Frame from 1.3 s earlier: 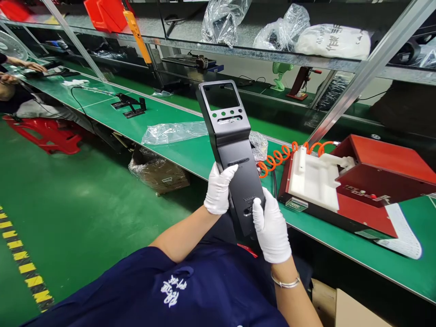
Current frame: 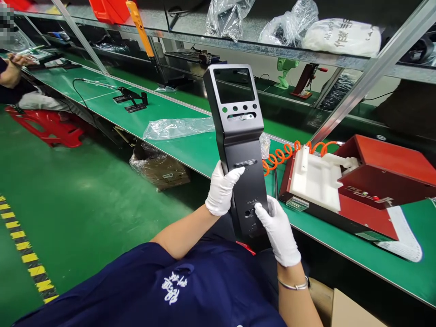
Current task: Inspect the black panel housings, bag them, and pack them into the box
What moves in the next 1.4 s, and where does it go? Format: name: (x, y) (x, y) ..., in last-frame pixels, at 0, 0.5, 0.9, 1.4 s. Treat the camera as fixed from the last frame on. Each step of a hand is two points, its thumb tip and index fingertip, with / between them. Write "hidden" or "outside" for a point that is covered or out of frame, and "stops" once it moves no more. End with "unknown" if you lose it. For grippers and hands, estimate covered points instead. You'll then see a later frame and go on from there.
black panel housing: (242, 153) (221, 137) (224, 136) (244, 154)
left hand: (245, 165)/(237, 154) (236, 160)/(224, 150) (236, 159)/(225, 152) (245, 163)/(241, 154)
right hand: (255, 202)/(257, 194) (241, 203)/(261, 197) (246, 206)/(259, 201) (261, 204)/(264, 196)

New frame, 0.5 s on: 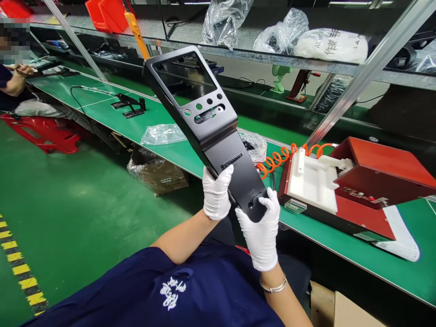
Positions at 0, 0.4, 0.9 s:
black panel housing: (218, 142) (221, 141) (241, 158)
left hand: (233, 164)/(221, 155) (233, 163)/(222, 156) (242, 167)/(237, 158)
right hand: (239, 207)/(259, 200) (245, 210)/(257, 204) (259, 207)/(262, 199)

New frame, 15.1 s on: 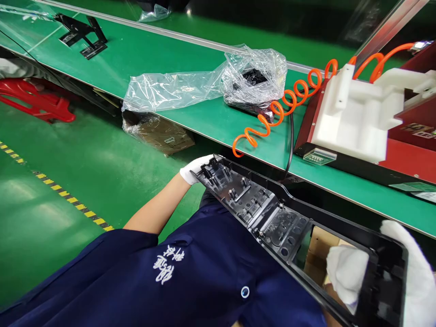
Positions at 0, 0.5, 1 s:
black panel housing: (276, 221) (251, 229) (233, 208)
left hand: (218, 162)/(221, 158) (207, 153)/(211, 151) (183, 108)/(203, 117)

